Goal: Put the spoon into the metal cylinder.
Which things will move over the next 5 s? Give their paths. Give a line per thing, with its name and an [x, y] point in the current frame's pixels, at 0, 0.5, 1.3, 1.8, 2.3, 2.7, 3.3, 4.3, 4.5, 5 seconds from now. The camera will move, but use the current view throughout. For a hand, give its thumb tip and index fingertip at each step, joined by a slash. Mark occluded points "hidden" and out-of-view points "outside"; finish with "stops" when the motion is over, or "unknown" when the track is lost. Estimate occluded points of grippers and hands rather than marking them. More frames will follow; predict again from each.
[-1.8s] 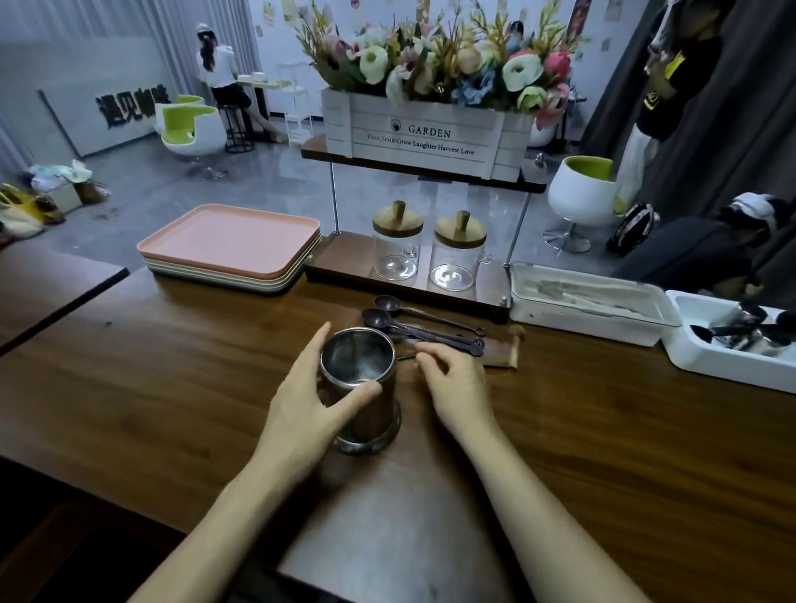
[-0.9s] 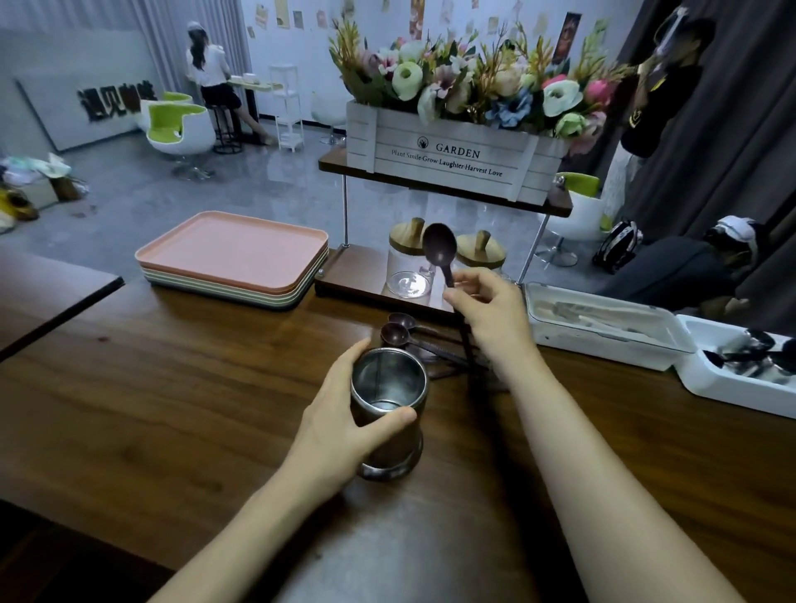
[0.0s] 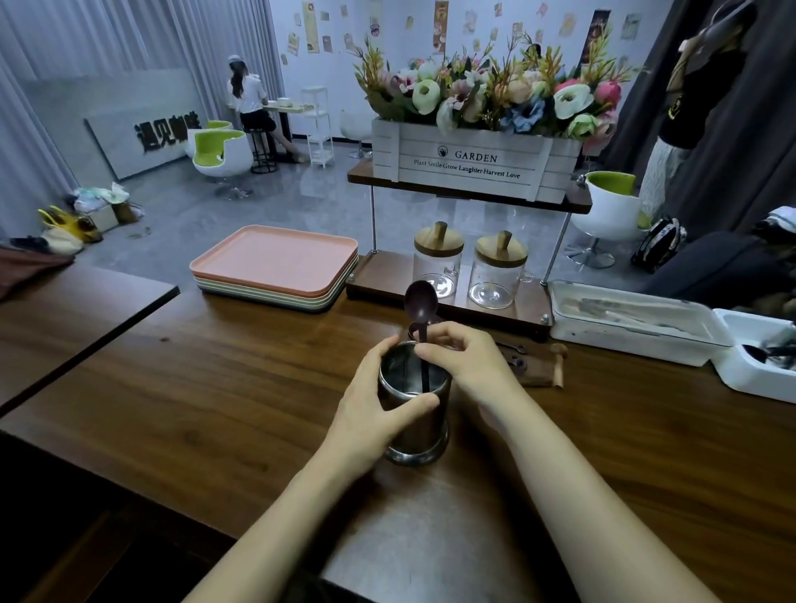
metal cylinder holder: [415, 405] [408, 397] [407, 395] [406, 398] [405, 400] [403, 398] [404, 384] stops
dark long-handled spoon: [423, 344] [389, 335] stops
reddish-brown long-handled spoon: [460, 345] [460, 345] [460, 326] [455, 295] [446, 307] [418, 340] [402, 332] stops
dark long-handled spoon: hidden hidden hidden [465, 346] [464, 345] [464, 344] [463, 344] [466, 317] [480, 293] [475, 285]
left hand: [435, 398]/[400, 338] [429, 393]/[391, 335] [427, 394]/[390, 332] [428, 395]/[389, 334] [425, 392]/[389, 333] [425, 394]/[388, 335] [427, 380]/[384, 328] [421, 373]/[382, 323] stops
right hand: [417, 348]/[414, 337] [459, 352]/[451, 349] [461, 327]/[457, 326] [455, 285]/[450, 274] [458, 292]/[452, 293] [423, 331]/[422, 335] [464, 343]/[458, 336] [464, 309]/[458, 297] [479, 286]/[477, 265] [478, 276]/[484, 258]

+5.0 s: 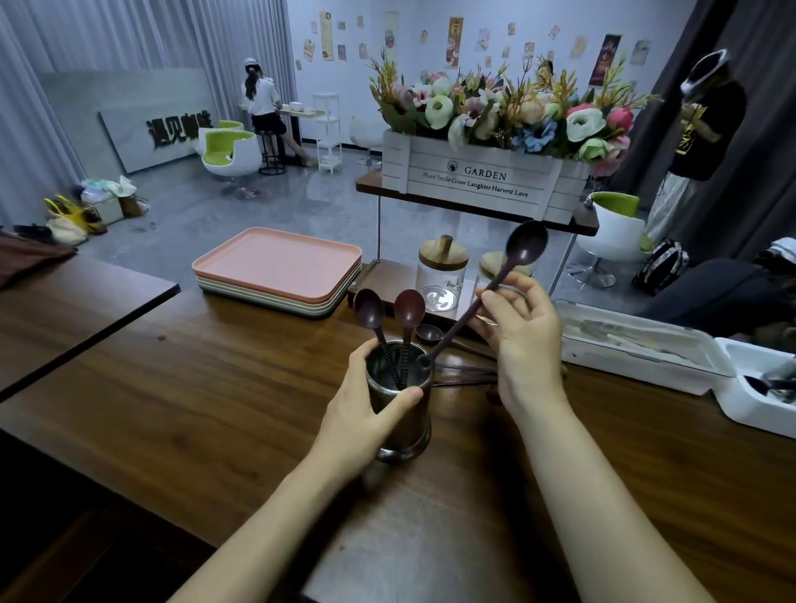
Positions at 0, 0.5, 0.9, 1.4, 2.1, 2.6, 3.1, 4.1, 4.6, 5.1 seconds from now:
metal cylinder holder: [399, 402] [400, 400] [400, 400] [399, 394] [399, 392] [396, 399] [396, 399] [392, 390] stops
dark long-handled spoon: [479, 302] [434, 335] [423, 343] [403, 330] stops
dark long-handled spoon: [466, 348] hidden hidden hidden [469, 327] [462, 316] [437, 331] [402, 334] stops
dark long-handled spoon: hidden hidden hidden hidden hidden [471, 369] hidden hidden [455, 367] [462, 339]
left hand: [421, 390]/[383, 337] [420, 390]/[384, 337] [419, 391]/[381, 337] [400, 384]/[376, 329] [401, 384]/[379, 335] [399, 387]/[374, 337] [400, 386]/[372, 336] [403, 379]/[380, 327] [405, 377]/[381, 332] [404, 377]/[372, 320]
right hand: [482, 293]/[490, 276] [434, 330]/[431, 334] [419, 350]/[424, 353] [438, 339]/[428, 342] [461, 332]/[457, 329] [455, 309]/[463, 290] [434, 329]/[434, 336] [434, 345]/[422, 348] [451, 362]/[445, 356] [459, 342]/[460, 338]

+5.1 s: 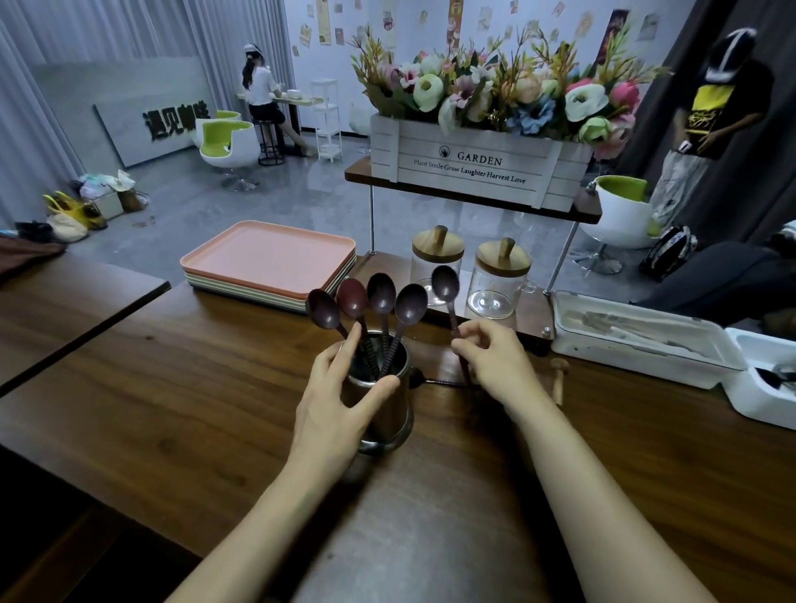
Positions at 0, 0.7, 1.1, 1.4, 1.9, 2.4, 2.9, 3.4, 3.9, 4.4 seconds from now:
dark long-handled spoon: [456, 336] [442, 304] [410, 344] [401, 343] [396, 334] stops
dark long-handled spoon: [453, 384] [453, 384] [453, 384] [453, 384] [453, 384] [454, 379] [460, 353] [470, 329] [442, 300] [401, 338]
right hand: [454, 339]/[455, 335] [448, 299]/[450, 297] [408, 332]/[410, 344] [396, 345]/[406, 347] [437, 360]/[428, 355] [440, 372]/[436, 374] [447, 347]/[444, 342] [466, 303]/[460, 291] [472, 283]/[467, 279] [428, 321]/[423, 329]

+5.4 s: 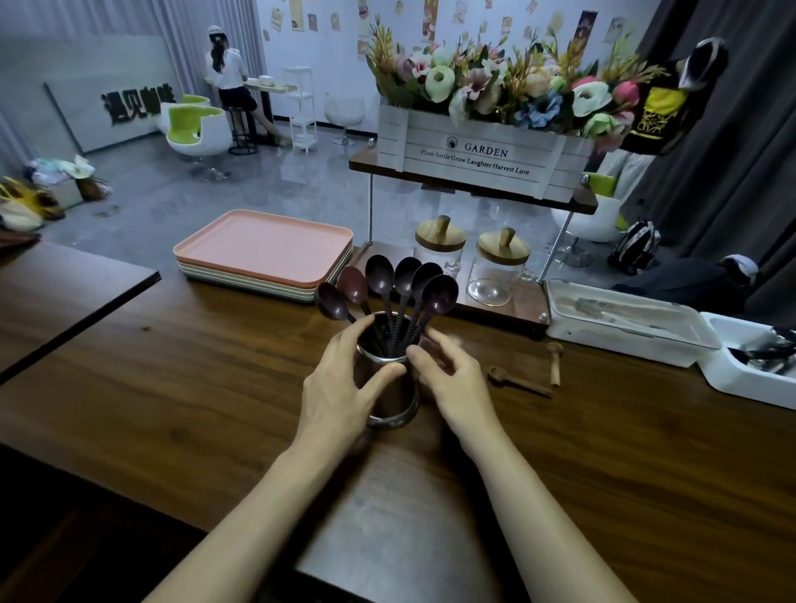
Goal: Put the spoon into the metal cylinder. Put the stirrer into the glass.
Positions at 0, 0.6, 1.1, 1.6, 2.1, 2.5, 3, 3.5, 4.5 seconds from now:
metal cylinder holder: [387, 375] [373, 364] [363, 256] [370, 245] [373, 237] [378, 240] stops
dark long-handled spoon: [356, 323] [342, 311] [341, 201] [349, 198] [353, 192] [356, 200] [358, 198] [358, 198] hidden
reddish-brown long-handled spoon: [371, 318] [356, 304] [351, 198] [352, 197] [357, 192] [362, 200] stops
dark long-handled spoon: [389, 312] [377, 298] [367, 195] [373, 193] [373, 189] [377, 196] stops
dark long-handled spoon: [400, 313] [389, 301] [378, 202] hidden hidden hidden hidden hidden hidden
dark long-handled spoon: [413, 320] [399, 308] [389, 213] hidden hidden hidden hidden hidden hidden
dark long-handled spoon: [422, 326] [403, 316] [386, 214] [387, 206] [389, 198] [394, 205] [394, 203] [394, 203] hidden
clear glass jar with handle: [438, 262] [438, 262] [438, 262] [438, 262] [438, 262] [438, 262] [438, 262] [434, 267] [465, 379]
round wooden lid with knob: [439, 234] [439, 234] [439, 234] [439, 234] [439, 234] [439, 234] [439, 234] [441, 233] [472, 337]
left hand: [400, 363]/[372, 316] [364, 354]/[340, 313] [351, 229]/[352, 210] [359, 217]/[360, 198] [362, 204]/[364, 193] [368, 217]/[369, 199] [354, 233]/[354, 224] [425, 248]/[411, 229] [475, 377]/[447, 339]
right hand: [404, 346]/[411, 324] [384, 356]/[395, 318] [360, 231]/[378, 216] [369, 220]/[394, 207] [372, 210]/[398, 200] [377, 213]/[389, 206] [384, 247]/[406, 227] [441, 268]/[462, 258] [492, 400]/[506, 364]

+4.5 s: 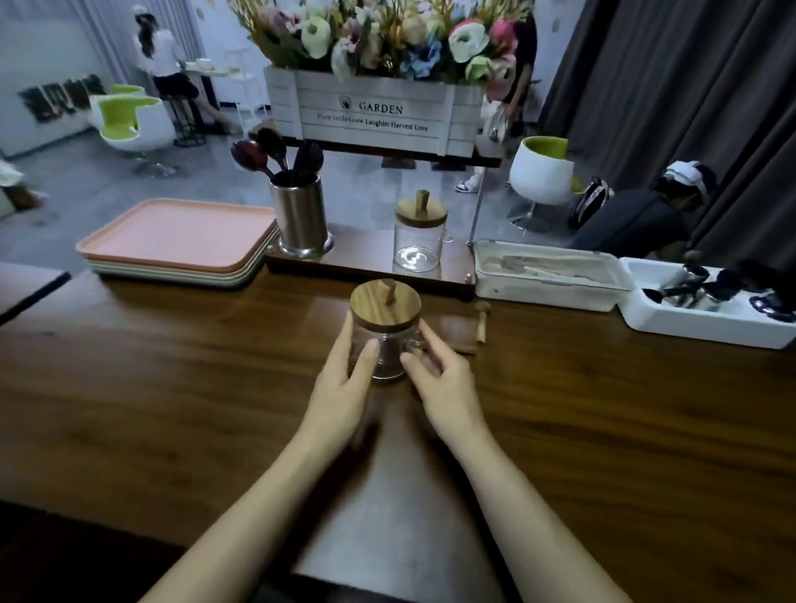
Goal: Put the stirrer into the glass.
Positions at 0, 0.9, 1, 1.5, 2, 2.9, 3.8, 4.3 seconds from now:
clear glass jar with handle: [386, 346] [405, 383] [404, 382] [406, 385] [402, 380] [392, 380] [396, 365] [387, 351]
round wooden lid with knob: [386, 302] [407, 340] [407, 340] [409, 345] [403, 339] [392, 332] [473, 361] [470, 375]
left hand: [379, 340]/[354, 306] [404, 384]/[372, 330] [417, 389]/[380, 312] [428, 385]/[401, 299] [426, 379]/[397, 294] [413, 377]/[380, 304] [411, 378]/[390, 314] [406, 359]/[381, 299]
right hand: [406, 362]/[422, 326] [435, 370]/[443, 341] [426, 356]/[439, 327] [405, 345]/[414, 327] [396, 337]/[402, 318] [391, 329]/[390, 322] [471, 353]/[477, 346] [477, 342]/[480, 337]

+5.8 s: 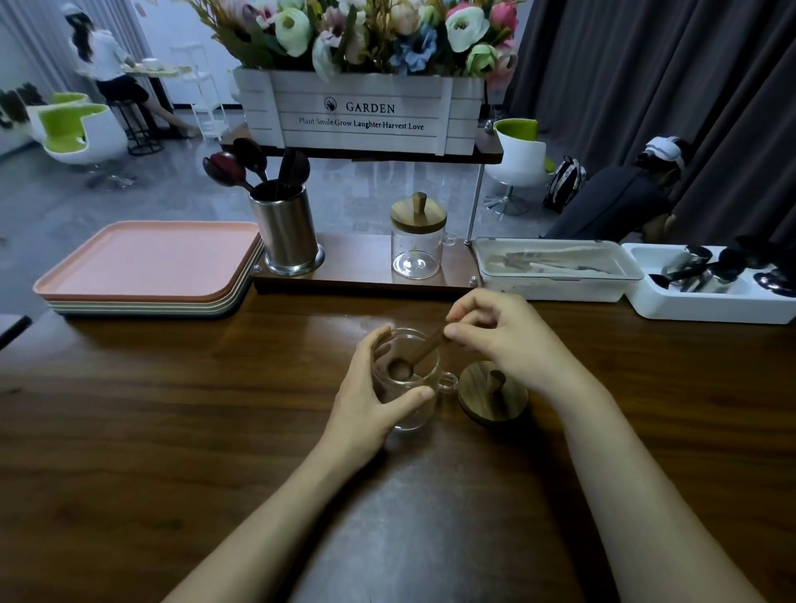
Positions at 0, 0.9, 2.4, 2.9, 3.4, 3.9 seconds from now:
clear glass jar with handle: [405, 379] [407, 380] [400, 397] [411, 396] [378, 335] [343, 248]
round wooden lid with knob: [493, 390] [493, 390] [401, 356] [411, 352] [376, 294] [335, 208]
small wooden stirrer spoon: [423, 351] [409, 373] hidden hidden [371, 341] [340, 252]
left hand: [431, 395]/[396, 329] [432, 394]/[398, 327] [430, 402]/[392, 326] [405, 387]/[371, 321] [355, 317]/[336, 281] [328, 226]/[317, 205]
right hand: [445, 331]/[447, 323] [476, 338]/[464, 322] [405, 352]/[403, 334] [430, 383]/[451, 344] [395, 340]/[403, 301] [349, 253]/[361, 215]

